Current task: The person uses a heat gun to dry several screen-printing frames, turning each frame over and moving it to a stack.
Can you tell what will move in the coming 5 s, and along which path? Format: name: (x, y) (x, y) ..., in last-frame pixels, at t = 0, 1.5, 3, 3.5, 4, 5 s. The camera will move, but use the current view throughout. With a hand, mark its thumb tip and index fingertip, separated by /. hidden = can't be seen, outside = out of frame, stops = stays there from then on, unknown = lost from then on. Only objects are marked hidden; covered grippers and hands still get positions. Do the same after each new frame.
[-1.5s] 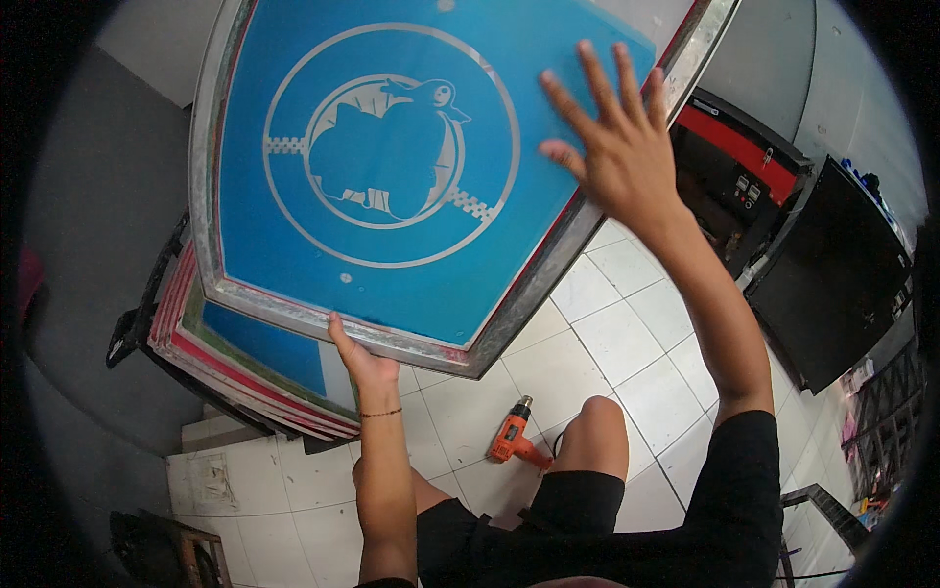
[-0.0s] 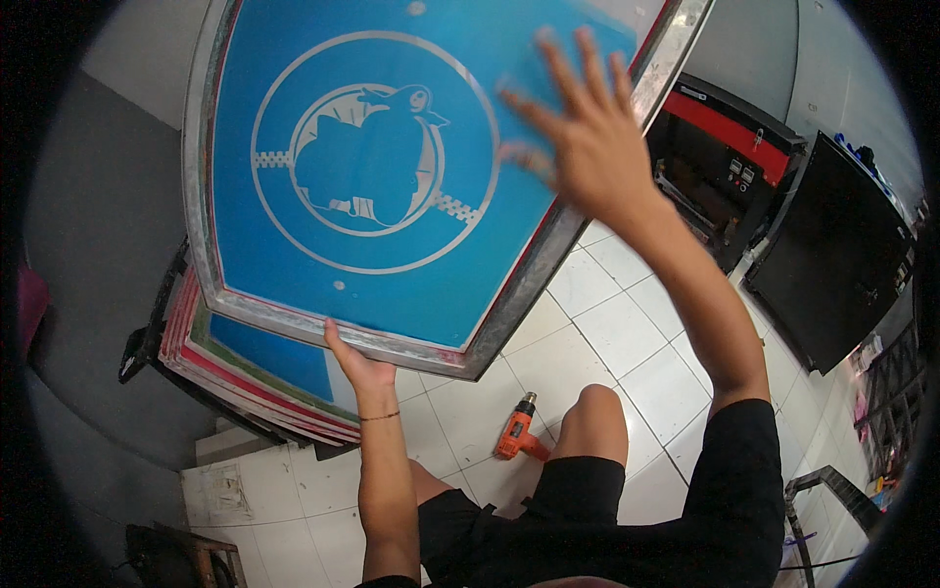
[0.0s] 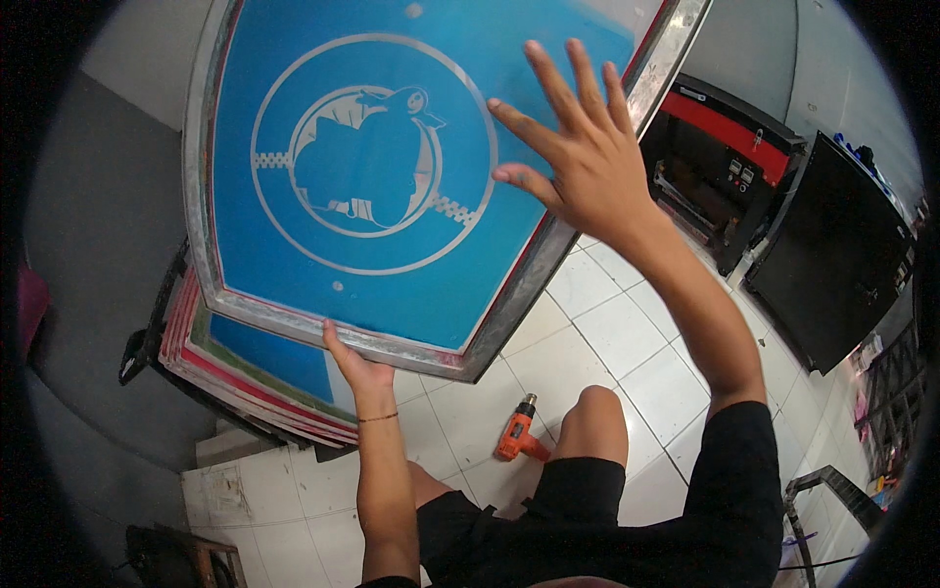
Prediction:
blue screen-printing frame with circular logo: (372, 156) (378, 226) (417, 281) stops
orange heat gun: (515, 432) (516, 436) (532, 410) (513, 408) stops
left hand: (327, 320)/(344, 303) (246, 268)/(236, 267) (350, 236)/(324, 227) stops
right hand: (540, 125)/(553, 61) (532, 445)/(544, 441) (517, 428)/(520, 421) (498, 423)/(504, 417) stops

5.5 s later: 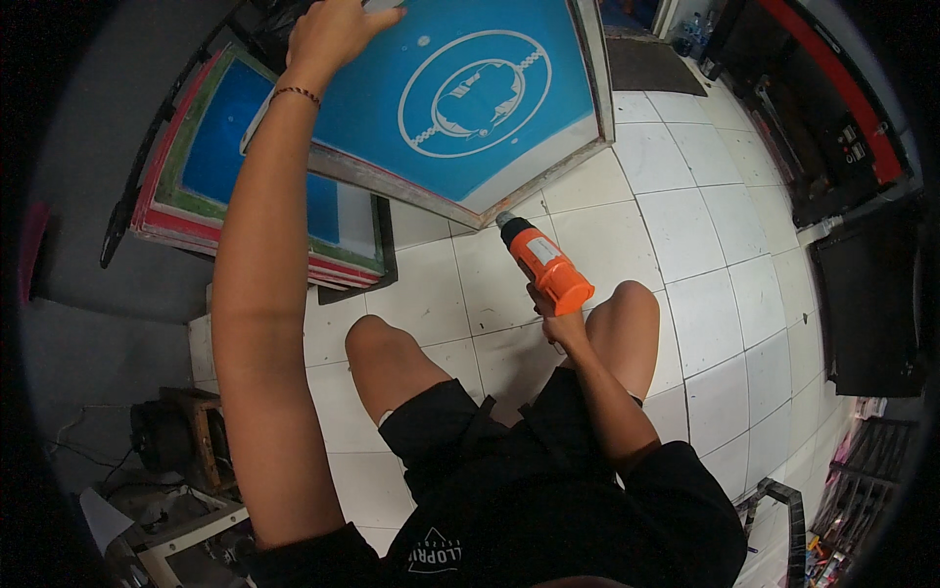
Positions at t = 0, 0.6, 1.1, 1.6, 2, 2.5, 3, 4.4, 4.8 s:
blue screen-printing frame with circular logo: (476, 96) (481, 97) (483, 96) (478, 95) (477, 96) (482, 89) (473, 94) (526, 101) (646, 115)
orange heat gun: (546, 266) (544, 265) (549, 264) (546, 264) (537, 262) (552, 222) (592, 181) (588, 341) (588, 341)
left hand: (394, 13)/(351, 3) (399, 13)/(355, 7) (405, 12)/(362, 5) (409, 13)/(366, 5) (414, 13)/(367, 5) outside/(374, 4) outside/(379, 0) (427, 16)/(398, 11) outside
right hand: (531, 288)/(539, 284) (529, 288)/(537, 279) (530, 289)/(540, 280) (531, 288)/(540, 285) (519, 291)/(529, 291) (512, 259)/(514, 259) (555, 219)/(559, 213) (595, 375)/(619, 370) (596, 513)/(596, 510)

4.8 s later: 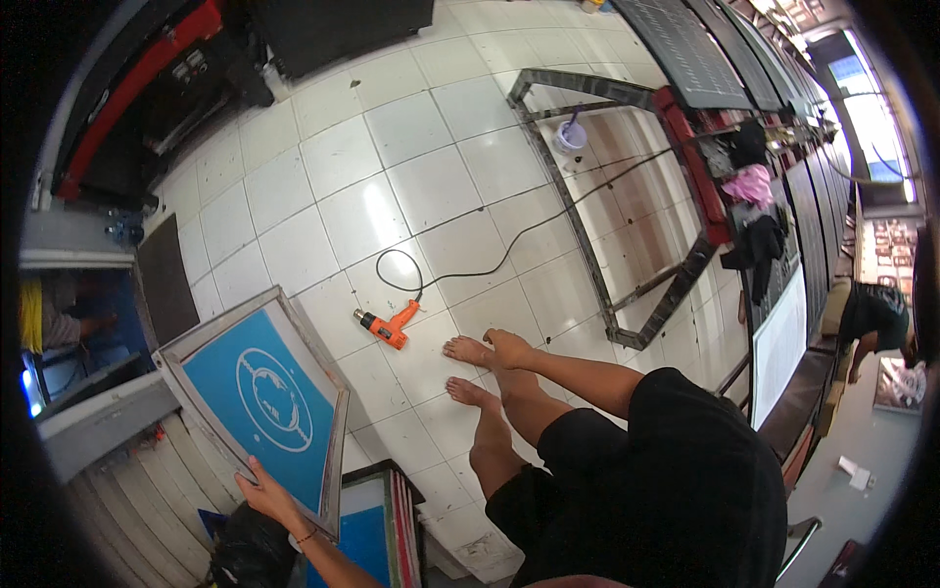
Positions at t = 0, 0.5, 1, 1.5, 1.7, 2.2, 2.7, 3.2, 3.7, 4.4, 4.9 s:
blue screen-printing frame with circular logo: (273, 400) (331, 188) (510, 117) (555, 108) (566, 94) (569, 94) (593, 84) (590, 91) (589, 95) (580, 106) (573, 92)
left hand: (249, 458)/(233, 470) (280, 204)/(257, 227) (464, 103)/(438, 118) (530, 149)/(509, 151) (481, 234)/(468, 243) (507, 265)/(494, 274) (510, 260)/(497, 268) (493, 300)/(482, 308) (483, 312)/(472, 321) (469, 348)/(458, 359) (472, 375)/(465, 386)
right hand: (476, 355)/(483, 342) (429, 385)/(427, 382) (507, 209)/(472, 231) (574, 199)/(563, 201) (597, 185)/(587, 186) (614, 166)/(603, 170) (639, 138)/(627, 161) (639, 148)/(637, 161) (646, 151)/(639, 166) (639, 163)/(644, 177) (572, 164)/(587, 165)

